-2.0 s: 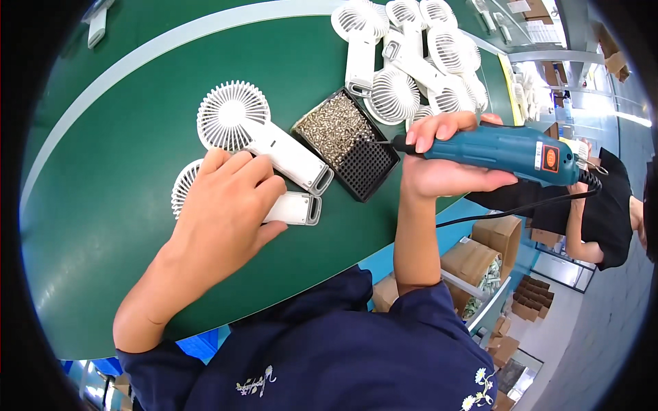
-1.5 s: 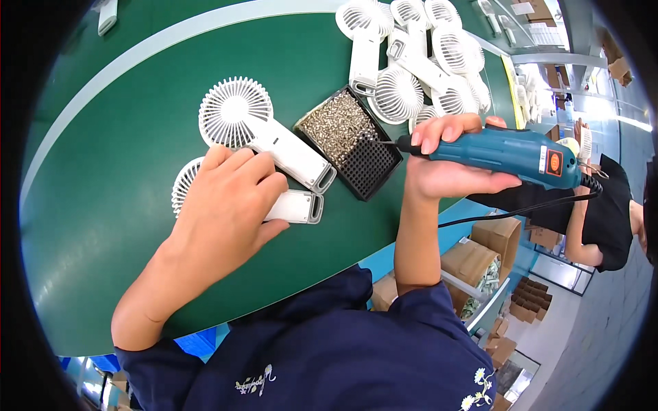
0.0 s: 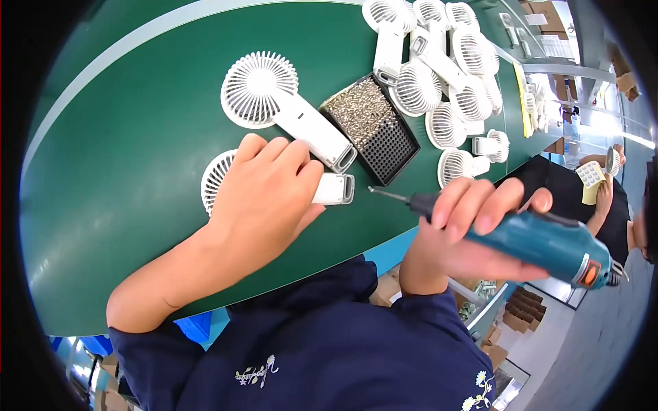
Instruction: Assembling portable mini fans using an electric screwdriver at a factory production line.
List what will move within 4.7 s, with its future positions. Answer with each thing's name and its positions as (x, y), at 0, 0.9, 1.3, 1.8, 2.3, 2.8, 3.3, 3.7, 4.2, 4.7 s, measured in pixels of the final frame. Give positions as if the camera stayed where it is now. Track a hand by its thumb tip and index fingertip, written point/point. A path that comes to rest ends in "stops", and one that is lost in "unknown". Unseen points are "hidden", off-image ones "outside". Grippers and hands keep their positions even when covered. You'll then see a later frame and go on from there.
teal electric screwdriver: (519, 238) (502, 245) (505, 245) (508, 239) (488, 269) (471, 271) (482, 237) (437, 224) (428, 226) (431, 215)
white handheld mini fan: (269, 186) (269, 186) (269, 186) (269, 186) (269, 186) (269, 186) (255, 193) (273, 156) (492, 80) (497, 80)
white handheld mini fan: (286, 111) (286, 111) (286, 111) (286, 111) (286, 111) (286, 111) (258, 127) (283, 73) (494, 62) (497, 64)
left hand: (311, 206)/(305, 183) (333, 225)/(325, 223) (327, 233)/(331, 227) (330, 238)/(321, 236) (307, 213)/(326, 186) (308, 209)/(320, 186) (256, 212)/(254, 163) (268, 191)/(267, 135) (479, 86)/(489, 78) outside
right hand: (548, 282)/(552, 195) (534, 283)/(516, 199) (536, 279)/(510, 205) (535, 262)/(487, 203) (507, 288)/(483, 234) (478, 291)/(448, 236) (494, 257)/(469, 215) (443, 241)/(422, 215) (432, 243)/(410, 210) (446, 224)/(425, 196)

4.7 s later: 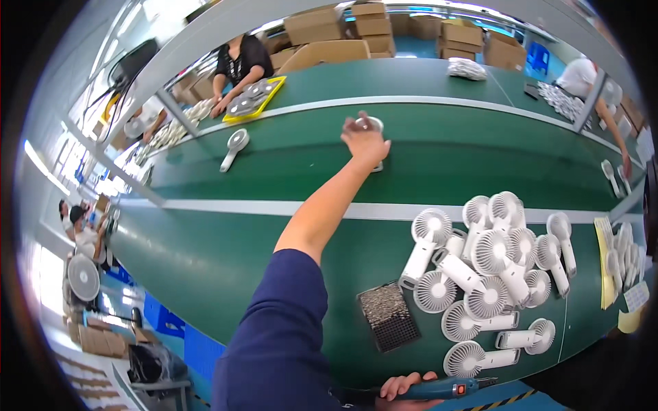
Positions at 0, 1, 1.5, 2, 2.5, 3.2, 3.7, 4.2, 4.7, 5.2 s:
teal electric screwdriver: (430, 390) hidden hidden (435, 392) (451, 373) (471, 340) (463, 333) (436, 358) (405, 365) (396, 365)
white handheld mini fan: (371, 138) (266, 151) (327, 253) (328, 260) (337, 294) (335, 300) stops
white handheld mini fan: (234, 148) (228, 155) (263, 271) (283, 288) (297, 317) (312, 323) (314, 326) stops
left hand: (389, 141)/(361, 112) (255, 169)/(254, 162) (317, 283)/(325, 278) (315, 279)/(327, 249) (329, 316)/(342, 287) (321, 341)/(344, 304) unknown
right hand: (444, 403)/(429, 374) (474, 387)/(451, 362) (473, 388)/(445, 363) (450, 404)/(437, 372) outside/(466, 343) (477, 387)/(480, 299) (474, 380)/(471, 297) (450, 390)/(447, 330) (421, 388)/(418, 336) (420, 390)/(402, 334)

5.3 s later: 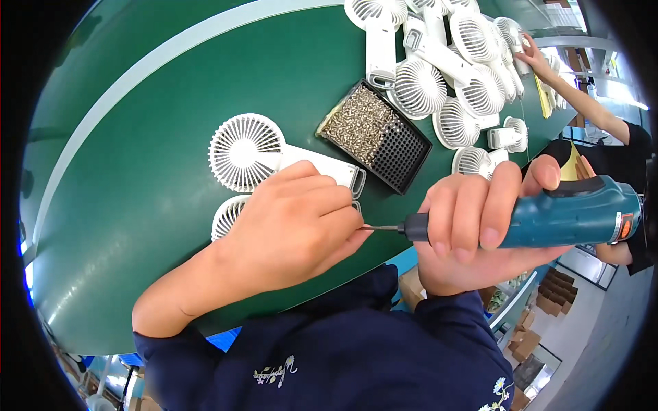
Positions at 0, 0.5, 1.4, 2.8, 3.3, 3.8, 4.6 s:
teal electric screwdriver: (535, 219) (544, 248) (507, 199) (528, 216) (528, 243) (523, 264) (500, 233)
left hand: (354, 234)/(346, 227) (355, 261)/(342, 253) (314, 187)/(318, 172) (329, 196)/(340, 170) (355, 231)/(344, 222) (348, 240)/(354, 212) (322, 191)/(335, 172)
right hand: (580, 238)/(558, 161) (563, 244)/(526, 203) (529, 252)/(478, 131) (553, 261)/(542, 159) (567, 271)/(548, 186) (547, 296)/(514, 223) (524, 278)/(495, 176)

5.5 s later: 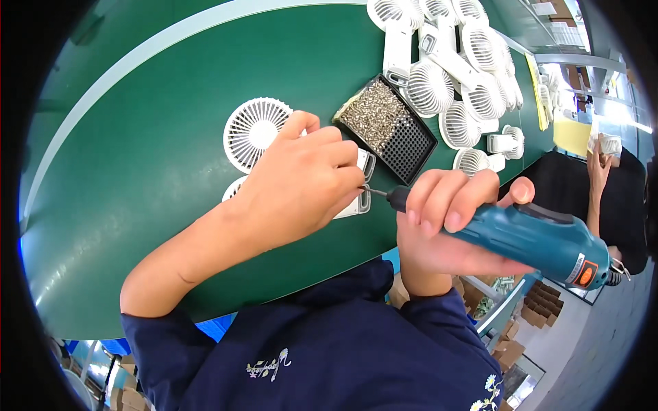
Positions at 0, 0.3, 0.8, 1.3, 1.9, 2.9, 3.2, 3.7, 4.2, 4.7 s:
teal electric screwdriver: (509, 233) (507, 229) (497, 223) (518, 227) (512, 186) (526, 222) (524, 221) (525, 223) (519, 214) (512, 232)
left hand: (347, 193)/(349, 185) (349, 194)/(344, 190) (330, 173)/(342, 153) (335, 173)/(338, 159) (334, 176)/(339, 156) (367, 224)/(349, 206) (369, 225)/(354, 211) (361, 225)/(350, 212) (372, 218)/(360, 207) (347, 212)/(344, 193)
right hand: (536, 279)/(534, 188) (537, 273)/(527, 183) (513, 272)/(491, 166) (536, 269)/(534, 178) (535, 230)/(517, 139) (560, 250)/(550, 173) (557, 251)/(543, 174) (559, 253)/(518, 172) (555, 231)/(548, 176) (537, 270)/(528, 185)

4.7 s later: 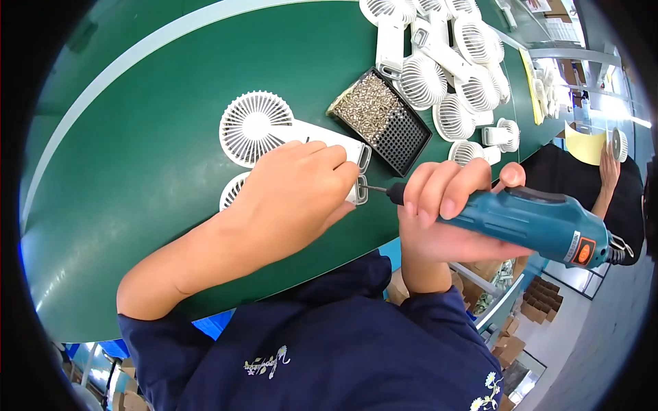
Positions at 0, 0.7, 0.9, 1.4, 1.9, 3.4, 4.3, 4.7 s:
teal electric screwdriver: (509, 219) (506, 234) (498, 225) (494, 210) (515, 193) stops
left hand: (342, 204)/(338, 185) (345, 208)/(345, 192) (338, 211)/(341, 181) (336, 210)/(332, 183) (332, 209)/(327, 186) (358, 197)/(351, 191) (365, 209)/(339, 203) (371, 217)/(351, 206)
right hand: (536, 258)/(523, 169) (532, 270)/(500, 190) (528, 268)/(503, 184) (518, 254)/(466, 160) (538, 239)/(527, 146) (554, 232)/(538, 148) (557, 222)/(541, 150) (553, 215)/(539, 154)

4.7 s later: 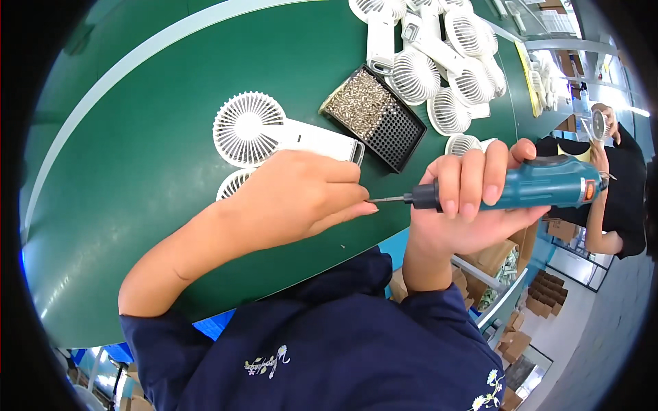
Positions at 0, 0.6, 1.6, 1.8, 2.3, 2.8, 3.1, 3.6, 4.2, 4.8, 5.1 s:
teal electric screwdriver: (516, 187) (489, 265) (509, 247) (489, 225) (444, 204) (445, 204) (454, 200) (461, 198) (472, 223) (485, 168) (478, 165)
white handheld mini fan: (286, 137) (286, 137) (286, 137) (269, 146) (239, 13) (511, 43) (486, 42) (496, 28) (496, 28) (496, 28) hidden
white handheld mini fan: (286, 196) (286, 196) (282, 201) (274, 202) (207, 87) (495, 53) (473, 50) (492, 46) (492, 46) hidden hidden
left hand: (366, 212)/(346, 202) (324, 215)/(350, 133) (319, 212)/(322, 169) (288, 219)/(294, 175) (253, 104)/(279, 38) (503, 70)/(519, 70) (487, 82)/(496, 77) (305, 74)/(310, 59) (164, 118)/(151, 88) unknown
right hand: (553, 206)/(534, 143) (506, 294)/(490, 224) (530, 278)/(531, 219) (499, 247)/(482, 202) (452, 216)/(434, 188) (439, 217)/(424, 187) (446, 213)/(429, 189) (475, 207)/(454, 176) (492, 232)/(465, 192) (503, 172)/(475, 140) (503, 176)/(467, 132)

